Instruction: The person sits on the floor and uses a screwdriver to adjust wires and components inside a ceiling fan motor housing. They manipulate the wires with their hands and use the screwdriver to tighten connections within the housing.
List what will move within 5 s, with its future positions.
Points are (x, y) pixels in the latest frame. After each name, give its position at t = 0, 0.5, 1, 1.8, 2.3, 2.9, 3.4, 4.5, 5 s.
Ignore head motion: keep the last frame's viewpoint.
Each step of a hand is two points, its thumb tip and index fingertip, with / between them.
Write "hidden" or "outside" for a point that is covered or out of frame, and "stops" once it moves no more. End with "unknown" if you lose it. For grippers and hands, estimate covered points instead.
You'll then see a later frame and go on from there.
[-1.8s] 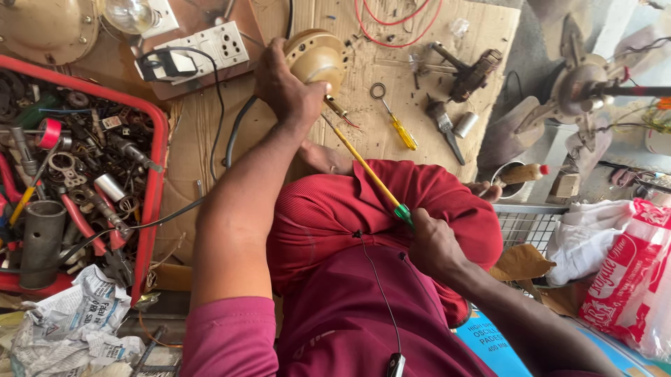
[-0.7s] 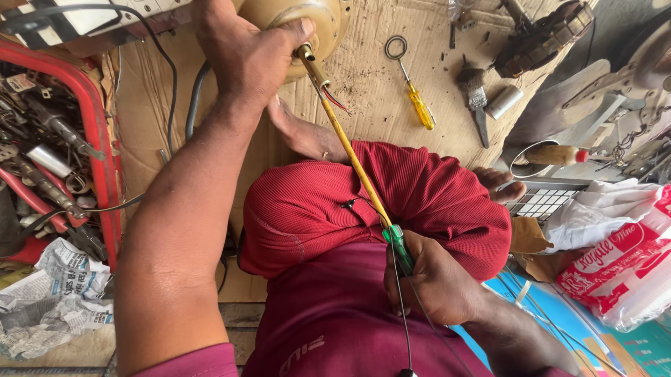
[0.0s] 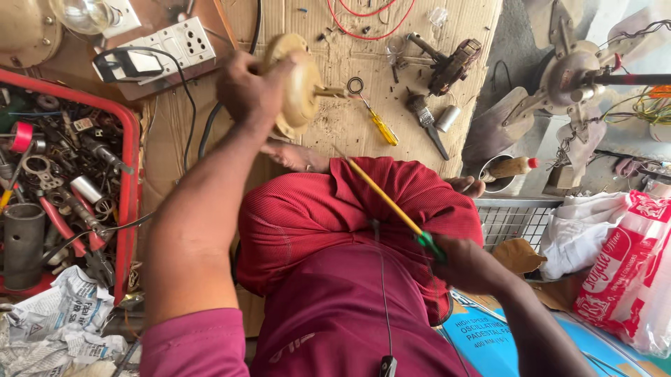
beige ceiling fan motor housing: (292, 86) (320, 88) (315, 95) (315, 96) (313, 95) (308, 99) (309, 99) (283, 94) (290, 78)
long yellow screwdriver with green handle: (392, 206) (365, 191) (365, 191) (365, 191) (365, 191) (365, 191) (365, 191) (399, 187) (385, 180)
left hand: (296, 49)/(262, 59) (337, 70)/(287, 28) (331, 82)/(281, 48) (330, 86)/(281, 52) (328, 85)/(278, 54) (320, 86)/(272, 59) (317, 86)/(271, 62) (301, 88)/(240, 75) (296, 88)/(257, 32)
right hand: (434, 268)/(436, 257) (364, 78)/(361, 64) (365, 55)/(360, 67) (349, 62)/(354, 53) (347, 67)/(355, 61) (354, 55)/(361, 71) (409, 106)/(397, 115) (437, 234)/(439, 213) (422, 225)/(423, 204)

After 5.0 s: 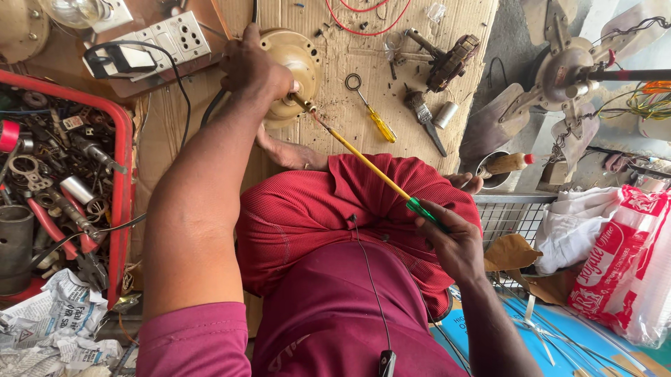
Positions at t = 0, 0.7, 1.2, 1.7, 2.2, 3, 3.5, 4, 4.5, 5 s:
beige ceiling fan motor housing: (285, 75) (288, 73) (291, 69) (294, 70) (299, 72) (289, 89) (290, 92) (288, 87) (306, 76) (332, 78)
long yellow screwdriver with green handle: (384, 177) (373, 172) (368, 182) (365, 182) (354, 184) (345, 190) (344, 192) (342, 182) (411, 209) (445, 172)
left hand: (292, 85)/(252, 28) (285, 82)/(255, 18) (291, 80)/(261, 12) (291, 81)/(265, 16) (296, 91)/(267, 23) (299, 85)/(253, 51) (299, 85)/(280, 78) (298, 80)/(258, 52) (318, 100)/(288, 55) (339, 109)/(326, 55)
right hand: (420, 222)/(421, 202) (413, 216)/(413, 199) (398, 217)/(399, 198) (399, 232)/(404, 216) (387, 257)/(389, 248) (376, 292)/(378, 279) (384, 301)/(372, 278) (374, 290)/(371, 263) (436, 269)/(437, 259) (441, 239)/(444, 235)

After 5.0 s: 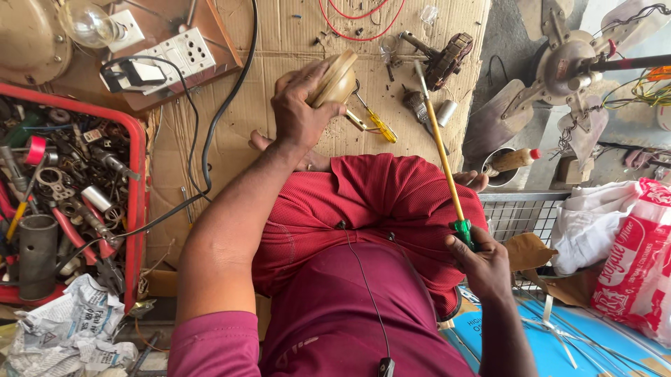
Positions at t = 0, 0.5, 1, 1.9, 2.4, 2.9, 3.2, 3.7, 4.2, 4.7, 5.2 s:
beige ceiling fan motor housing: (332, 84) (349, 64) (287, 95) (291, 82) (292, 81) (293, 82) (295, 83) (307, 86) (302, 89) (299, 89) (307, 77)
long yellow screwdriver with green handle: (446, 168) (452, 165) (419, 163) (381, 171) (380, 169) (382, 166) (375, 171) (367, 182) (361, 188) (361, 186) (373, 176)
left hand: (341, 114)/(326, 62) (356, 88)/(328, 44) (298, 105)/(274, 52) (298, 91)/(271, 31) (297, 91)/(269, 32) (297, 91)/(270, 31) (291, 88)/(278, 29) (307, 96)/(305, 49) (307, 100)/(288, 47) (306, 100)/(284, 45) (316, 89)/(301, 33)
right hand: (449, 238)/(452, 235) (444, 235)/(447, 233) (427, 233)/(438, 207) (403, 218)/(404, 197) (406, 217)/(406, 198) (407, 213)/(406, 191) (402, 223)/(409, 217) (391, 263)/(393, 250) (378, 272)/(376, 251) (382, 273)/(375, 245) (396, 243)/(383, 216)

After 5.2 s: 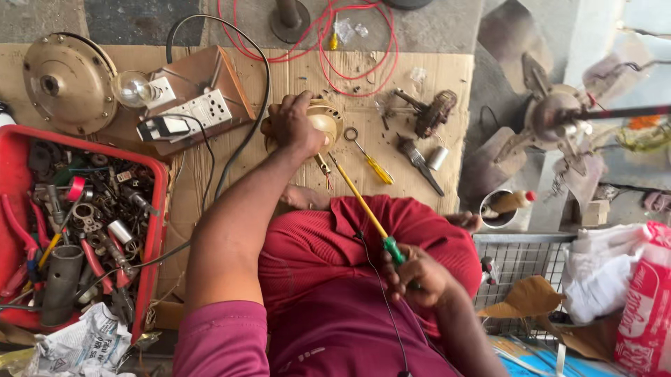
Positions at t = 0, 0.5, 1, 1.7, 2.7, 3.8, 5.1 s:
beige ceiling fan motor housing: (313, 126) (326, 141) (312, 158) (319, 162) (320, 167) (333, 173) (328, 156)
long yellow screwdriver with green handle: (370, 215) (424, 170) (371, 153) stops
left hand: (322, 136)/(309, 89) (346, 124)/(305, 107) (308, 136)/(287, 138) (326, 150)/(313, 151) (325, 166)/(310, 154) (335, 188)/(321, 175) (305, 159)/(293, 172)
right hand: (394, 281)/(382, 255) (450, 219)/(455, 192) (381, 147)/(379, 153) (341, 113)/(336, 103) (332, 125)/(345, 112) (323, 101)/(324, 95) (359, 168)/(357, 158)

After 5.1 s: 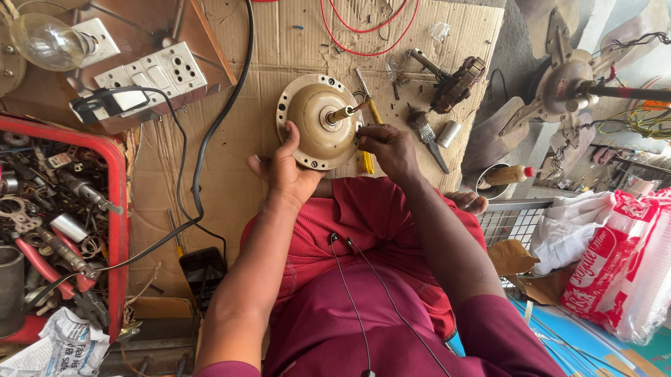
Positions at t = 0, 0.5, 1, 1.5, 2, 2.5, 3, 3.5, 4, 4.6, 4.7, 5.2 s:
beige ceiling fan motor housing: (319, 121) (318, 121) (309, 115) (304, 111) (314, 107) (317, 109) (316, 106) (315, 110) (313, 106) (282, 90) (285, 87) (294, 83)
long yellow screwdriver with green handle: (377, 118) (377, 118) (377, 118) (377, 118) (377, 118) (377, 118) (377, 118) (383, 133) (467, 128) (436, 170) (432, 193) (390, 202)
left hand: (294, 127)/(276, 138) (294, 121)/(291, 112) (298, 112)/(268, 105) (324, 112)/(261, 82) (334, 140)/(269, 73) (335, 141)/(271, 80) (334, 142)/(272, 80) (320, 131)/(266, 66) (318, 100)/(279, 98) (293, 87)/(224, 60) (300, 86)/(227, 51) (301, 96)/(237, 45)
right hand: (355, 138)/(352, 124) (353, 129)/(351, 123) (350, 132)/(350, 123) (391, 129)/(384, 117) (367, 132)/(367, 122) (347, 126)/(347, 115) (344, 125)/(345, 117) (380, 157)/(392, 150) (448, 150)/(450, 137) (461, 234)/(467, 209) (451, 237)/(457, 210) (418, 234)/(420, 213)

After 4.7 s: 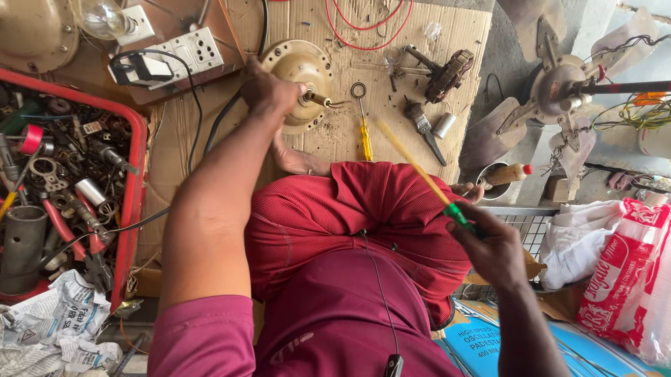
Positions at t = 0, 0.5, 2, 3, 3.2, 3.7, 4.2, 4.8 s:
beige ceiling fan motor housing: (295, 86) (303, 82) (309, 78) stops
long yellow screwdriver with green handle: (428, 180) (386, 183) (380, 181) (380, 186) (380, 182) (381, 184) (373, 184) (378, 180)
left hand: (308, 85)/(246, 53) (309, 95)/(255, 47) (321, 95)/(266, 52) (319, 95)/(267, 51) (319, 95)/(268, 53) (320, 96)/(271, 55) (321, 98)/(272, 55) (323, 94)/(274, 50)
right hand: (450, 231)/(456, 205) (417, 226)/(419, 205) (413, 211)/(414, 222) (413, 206)/(409, 219) (411, 214)/(419, 205) (418, 211)/(416, 214) (409, 222)/(405, 202) (408, 227)/(412, 202)

